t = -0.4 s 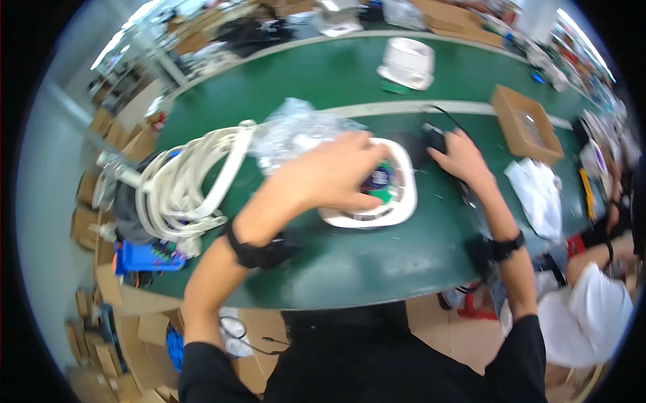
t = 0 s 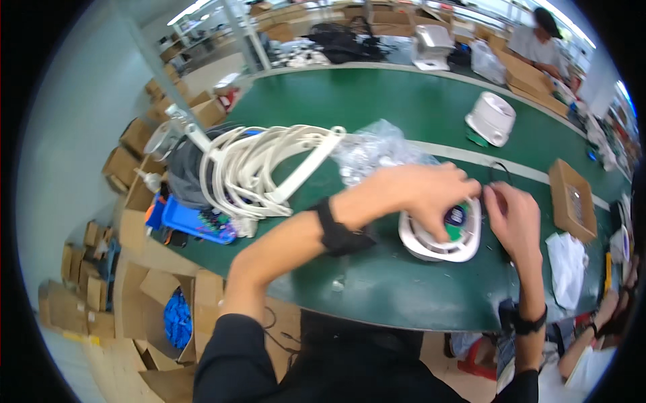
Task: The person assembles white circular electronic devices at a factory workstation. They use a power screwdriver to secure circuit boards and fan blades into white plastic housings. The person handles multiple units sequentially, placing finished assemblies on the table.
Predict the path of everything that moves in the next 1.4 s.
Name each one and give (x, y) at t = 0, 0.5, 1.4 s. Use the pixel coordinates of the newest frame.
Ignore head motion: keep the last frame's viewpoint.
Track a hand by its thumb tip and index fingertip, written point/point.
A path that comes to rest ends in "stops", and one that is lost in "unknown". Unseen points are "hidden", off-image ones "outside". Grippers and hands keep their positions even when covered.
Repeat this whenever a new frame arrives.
green circuit board with dark display: (454, 221) (435, 202) (428, 242)
blue battery pack: hidden (447, 219) (479, 250)
left hand: (441, 237)/(466, 196) (419, 226)/(444, 180) (423, 259)/(453, 215)
right hand: (487, 191)/(492, 192) (451, 205)/(447, 204) (476, 211)/(469, 217)

